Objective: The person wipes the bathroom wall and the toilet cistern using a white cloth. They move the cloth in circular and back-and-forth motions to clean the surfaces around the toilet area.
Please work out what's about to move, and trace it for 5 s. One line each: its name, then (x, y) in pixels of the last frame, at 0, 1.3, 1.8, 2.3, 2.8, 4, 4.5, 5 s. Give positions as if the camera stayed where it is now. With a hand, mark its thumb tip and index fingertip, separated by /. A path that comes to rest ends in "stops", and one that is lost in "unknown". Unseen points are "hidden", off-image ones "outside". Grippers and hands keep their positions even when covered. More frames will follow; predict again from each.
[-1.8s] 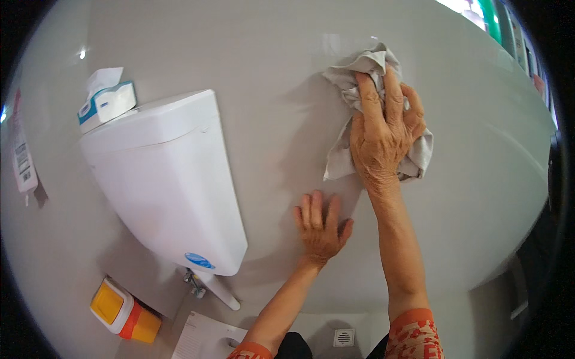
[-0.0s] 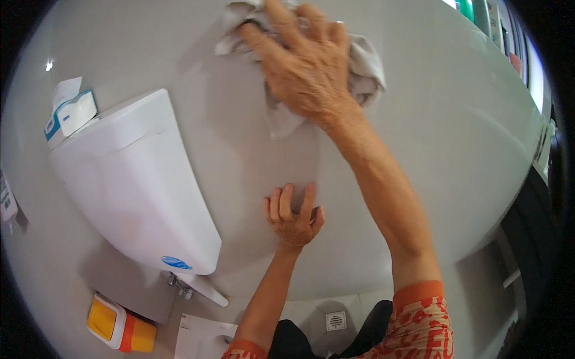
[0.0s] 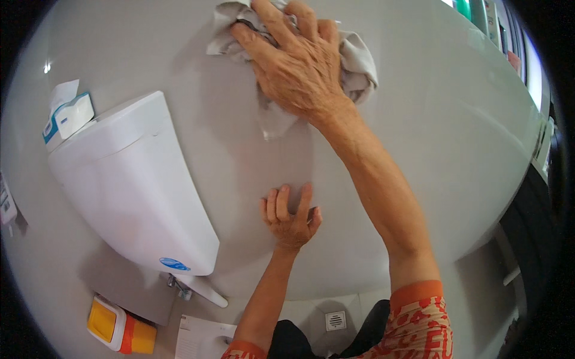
white cloth: (293, 61) (342, 100) (454, 75) (421, 55) (474, 64) (467, 107) (485, 124) (429, 177)
left hand: (318, 207)/(306, 187) (312, 204)/(297, 183) (307, 203)/(291, 183) (321, 200)/(306, 183) (400, 189)/(384, 168) (400, 190)/(386, 170) unknown
right hand: (255, 50)/(246, 23) (315, 94)/(304, 78) (446, 48)/(450, 25) (406, 37)/(400, 13) (471, 40)/(473, 22) (459, 96)/(457, 85) (477, 114)/(483, 99) (417, 182)/(412, 181)

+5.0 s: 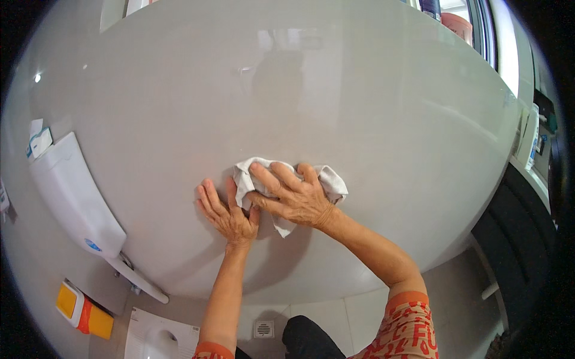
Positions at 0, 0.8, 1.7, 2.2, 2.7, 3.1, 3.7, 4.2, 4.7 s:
white cloth: (286, 188) (312, 53) (396, 71) (380, 65) (460, 86) (406, 122) (443, 141) (437, 180) (413, 180)
left hand: (258, 202)/(228, 179) (254, 203)/(224, 181) (249, 201)/(221, 179) (298, 210)/(279, 186) (331, 210)/(317, 185) unknown
right hand: (265, 194)/(256, 193) (289, 46)/(277, 20) (384, 56)/(390, 34) (361, 52)/(355, 36) (459, 62)/(463, 50) (395, 113)/(395, 100) (436, 135)/(441, 119) (436, 171)/(448, 161) (405, 175)/(406, 166)

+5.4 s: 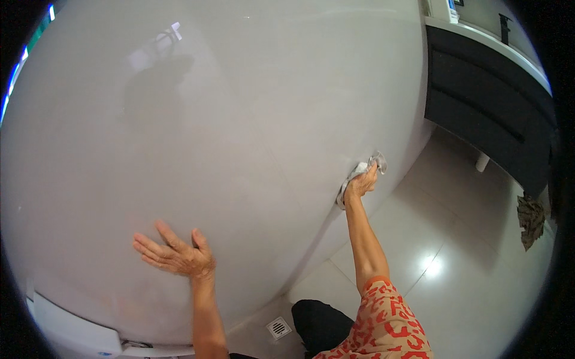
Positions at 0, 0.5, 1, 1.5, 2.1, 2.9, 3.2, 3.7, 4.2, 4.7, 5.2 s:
white cloth: (361, 178) (216, 167) (329, 148) (304, 161) (287, 191) (336, 199) (264, 229) (347, 155) (386, 178) (276, 176) (273, 264)
right hand: (364, 164)/(375, 158) (198, 168)/(186, 148) (322, 143)/(331, 122) (295, 160)/(306, 136) (277, 192)/(274, 183) (333, 194)/(346, 183) (251, 236)/(249, 231) (336, 160)/(336, 146) (389, 163)/(397, 158) (261, 177)/(255, 158) (267, 278)/(254, 277)

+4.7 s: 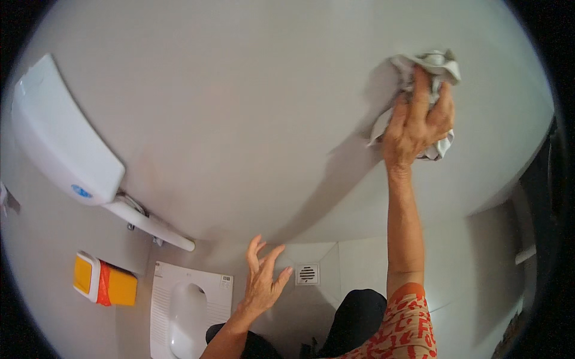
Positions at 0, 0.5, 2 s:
white cloth: (419, 106) (323, 207) (284, 215)
left hand: (293, 269)/(283, 248) (291, 285)/(280, 260) (289, 290)/(277, 275)
right hand: (402, 98)/(411, 76) (305, 219)/(296, 209) (282, 225)/(272, 222)

